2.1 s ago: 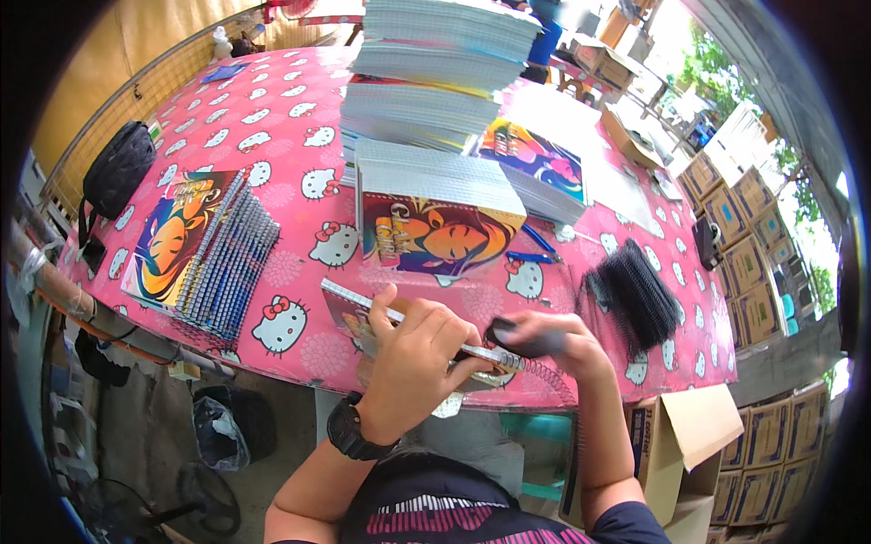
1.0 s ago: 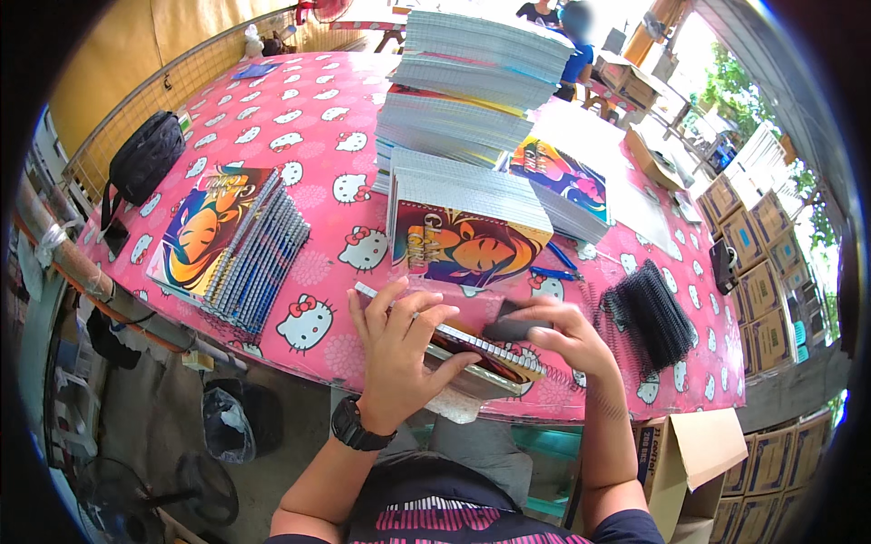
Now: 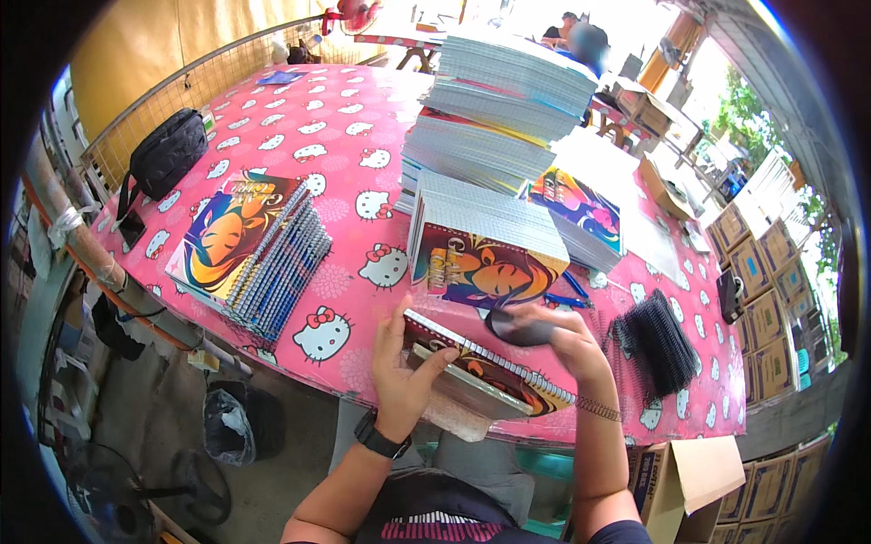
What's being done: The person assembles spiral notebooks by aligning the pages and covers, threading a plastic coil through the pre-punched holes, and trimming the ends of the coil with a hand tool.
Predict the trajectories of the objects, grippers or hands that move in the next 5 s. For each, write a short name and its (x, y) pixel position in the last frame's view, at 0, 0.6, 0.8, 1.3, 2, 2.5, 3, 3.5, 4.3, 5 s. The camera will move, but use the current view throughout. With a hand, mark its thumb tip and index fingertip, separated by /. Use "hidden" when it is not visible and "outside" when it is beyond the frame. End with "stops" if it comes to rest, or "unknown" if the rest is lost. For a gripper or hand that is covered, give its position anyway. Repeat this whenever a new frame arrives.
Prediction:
Glam Girl notebook: (483, 367) (486, 363) (490, 360) (489, 362) (496, 369) (493, 365) (545, 363) (557, 364) (234, 230) (235, 222)
black rubber pad: (520, 326) (475, 302) (469, 300) (494, 297) (469, 313) (502, 331) stops
wooden binding stand: (467, 400) (465, 396) (468, 397) (465, 400) (458, 397) (468, 398) (476, 400) (476, 400) (453, 377) (466, 379)
black spiral coil: (524, 374) (509, 356) (508, 350) (515, 364) (507, 367) (500, 354) (554, 355) (567, 356) hidden hidden
left hand: (454, 347)/(406, 292) (454, 346)/(410, 291) (458, 345)/(413, 289) (442, 335)/(417, 285) (426, 324)/(422, 295) (449, 347)/(440, 326) (441, 346)/(442, 325) (445, 343)/(442, 328) (172, 259)/(170, 244) (379, 315)/(370, 280)
right hand: (544, 338)/(504, 330) (501, 315)/(480, 304) (492, 308)/(467, 300) (500, 340)/(488, 281) (489, 320)/(472, 307) (555, 352)/(558, 315) (439, 354)/(428, 326) (446, 355)/(425, 323) (483, 386)/(483, 340) (512, 253)/(516, 228)

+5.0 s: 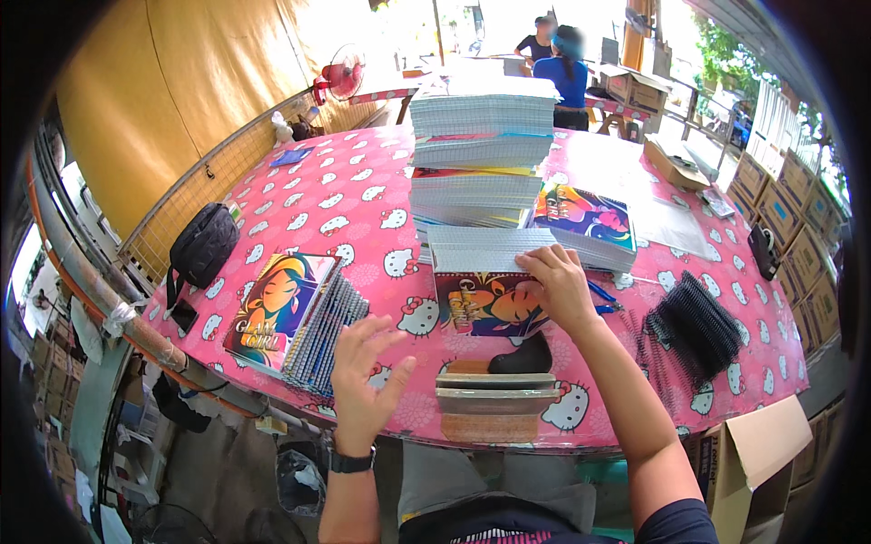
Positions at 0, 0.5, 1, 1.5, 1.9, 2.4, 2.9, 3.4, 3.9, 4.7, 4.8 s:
Glam Girl notebook: (493, 303) (495, 302) (499, 299) (505, 376) (498, 361) (487, 378) (486, 386) (492, 381) (482, 383) (477, 379) (473, 379)
black spiral coil: hidden hidden hidden hidden hidden hidden (648, 358) (656, 347) (585, 389) (576, 407) (563, 410)
left hand: (410, 361)/(398, 334) (427, 361)/(412, 332) (427, 359)/(402, 325) (442, 379)/(415, 362) (438, 374)/(412, 350) (407, 369)/(409, 354) (404, 349)/(413, 331) (433, 367)/(398, 325) (562, 404)/(552, 367) (553, 413)/(556, 386) (545, 414)/(550, 393)
right hand: (526, 282)/(523, 258) (530, 281)/(527, 262) (538, 278)/(539, 271) (566, 388)/(571, 361) (567, 382)/(568, 369) (549, 370)/(543, 351) (636, 349)/(648, 338) (668, 340)/(670, 319) (594, 402)/(583, 380) (572, 417)/(568, 397) (569, 425)/(563, 406)

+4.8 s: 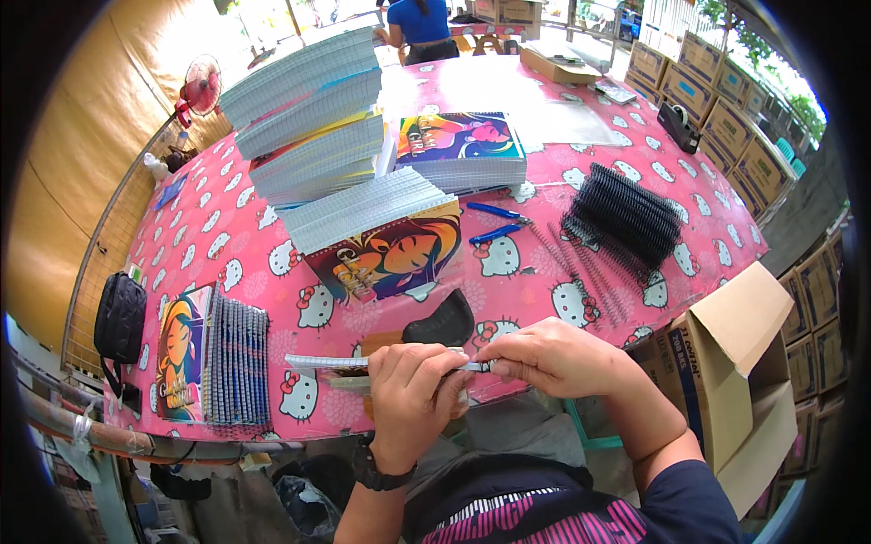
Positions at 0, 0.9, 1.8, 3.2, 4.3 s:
Glam Girl notebook: (374, 364) (377, 366) (391, 368) (387, 367) (415, 365)
black rubber pad: (442, 321) (453, 336) (499, 358) (427, 355) (375, 320)
wooden binding stand: (357, 384) (357, 384) (357, 384) (403, 403) (398, 405)
black spiral coil: (487, 366) (539, 392) (575, 374) (514, 376) (457, 357)
left hand: (467, 377)/(460, 355) (474, 373)/(465, 363) (451, 380)/(428, 367) (425, 377)/(368, 322) (342, 361)/(325, 338)
right hand: (500, 381)/(486, 360) (469, 329)/(468, 298) (554, 359)/(476, 353) (435, 390)/(411, 350) (357, 343)/(369, 320)

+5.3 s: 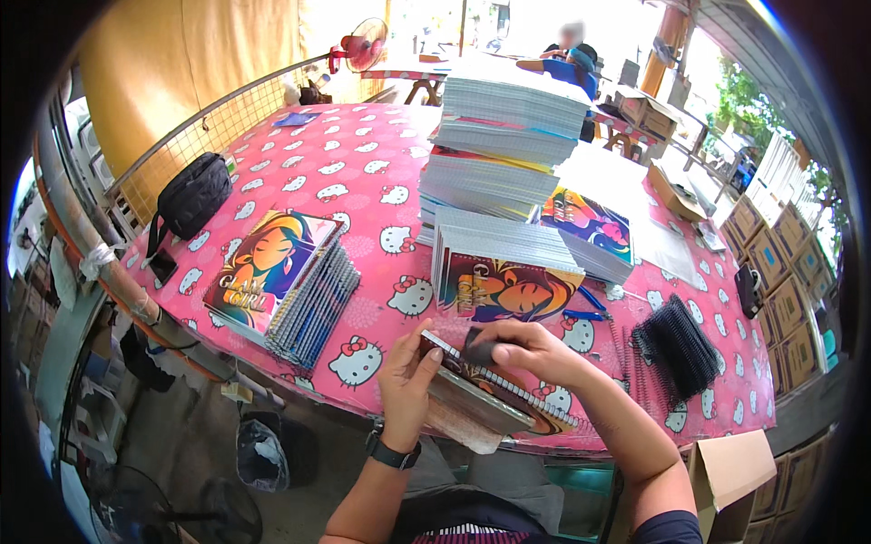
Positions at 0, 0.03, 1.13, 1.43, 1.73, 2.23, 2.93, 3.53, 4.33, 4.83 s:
Glam Girl notebook: (495, 384) (499, 384) (508, 383) (505, 385) (510, 384) (290, 230) (273, 261) stops
Glam Girl notebook: (512, 290) (512, 290) (512, 290) (512, 290) (512, 290) (512, 290) (496, 289) (528, 350) (454, 355) (486, 362)
black rubber pad: (483, 350) (485, 346) (517, 341) stops
wooden binding stand: (471, 411) (473, 411) (479, 393) stops
black spiral coil: (510, 386) (508, 381) (532, 368) (528, 374) (503, 362) (337, 258) hidden hidden hidden hidden
left hand: (441, 352)/(429, 319) (441, 354)/(431, 321) (521, 388)/(503, 350) (522, 386)/(500, 360) (515, 362)/(478, 327) (224, 234)/(227, 219) (319, 253)/(302, 223) (460, 351)/(438, 323) (395, 340)/(386, 306) (406, 319)/(396, 291)
right hand: (497, 353)/(483, 342) (494, 349)/(484, 339) (526, 383)/(535, 347) (525, 383)/(533, 351) (555, 367)/(568, 335) (545, 391)/(554, 334) (536, 269)/(536, 260) (575, 383)/(586, 361) (606, 350)/(613, 344) (616, 348)/(618, 345)

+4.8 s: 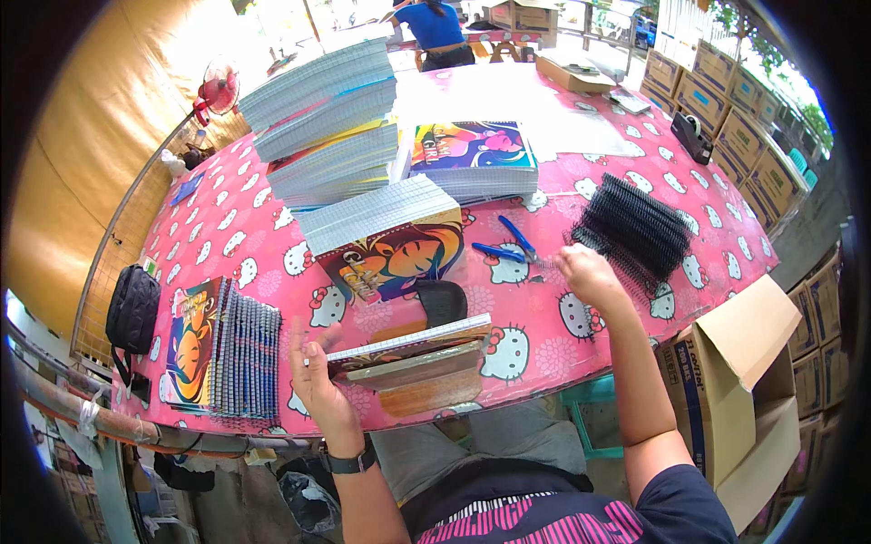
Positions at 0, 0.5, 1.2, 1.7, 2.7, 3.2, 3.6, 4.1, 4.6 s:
Glam Girl notebook: (408, 344) (384, 342) (375, 340) (355, 346) (347, 344) (349, 345) (343, 344) (368, 348) (357, 347)
black rubber pad: (441, 302) (441, 302) (441, 302) (441, 302) (496, 318) (490, 320) (487, 314) (470, 325) (495, 281)
black spiral coil: (551, 264) (570, 261) (480, 337) (520, 368) (524, 353) (536, 354) (525, 357) (511, 353) (519, 345)
left hand: (304, 345)/(292, 320) (484, 355)/(449, 311) (480, 337)/(465, 308) (471, 360)/(466, 345) (473, 355)/(473, 343) (475, 352)/(472, 343) (471, 357)/(460, 333) (446, 359)/(426, 322) (451, 358)/(443, 331)
right hand: (560, 259)/(563, 253) (567, 273)/(567, 257) (490, 344)/(478, 327) (475, 312)/(454, 286) (501, 345)/(493, 309) (519, 332)/(485, 306) (515, 313)/(480, 307) (482, 324)/(466, 320) (515, 294)/(483, 279)

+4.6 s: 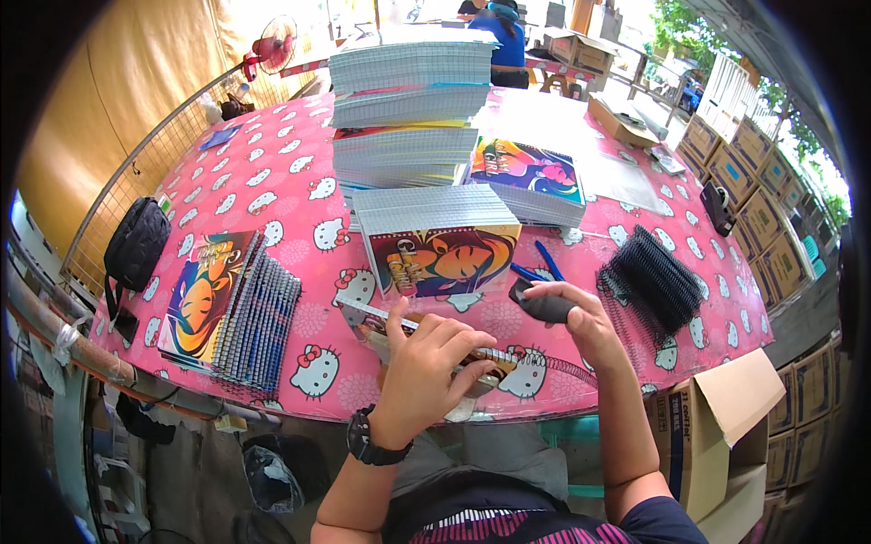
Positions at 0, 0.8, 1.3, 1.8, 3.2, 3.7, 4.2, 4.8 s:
Glam Girl notebook: (401, 336) (394, 326) (390, 327) (387, 324) (400, 334) (428, 342) (444, 347) (449, 345)
black rubber pad: (543, 302) (563, 349) (603, 349) (603, 347) (485, 351) (478, 335) (444, 321) (426, 301)
wooden binding stand: (463, 384) (463, 384) (463, 384) (463, 384) (455, 381) (442, 377) (437, 381) (436, 383)
black spiral coil: (555, 364) (509, 362) (500, 361) (498, 363) (555, 391) (549, 375) (524, 369) (498, 353)
left hand: (488, 366)/(488, 338) (499, 359)/(503, 344) (491, 364)/(487, 351) (482, 355)/(480, 353) (467, 373)/(441, 305) (418, 338)/(341, 297) (405, 332)/(355, 295) (389, 325)/(359, 292)
right hand: (569, 317)/(529, 298) (540, 409)/(562, 333) (552, 412)/(581, 335) (555, 413)/(581, 334) (503, 343)/(481, 332) (494, 333)/(471, 322) (482, 317)/(464, 304) (472, 290)/(442, 303)

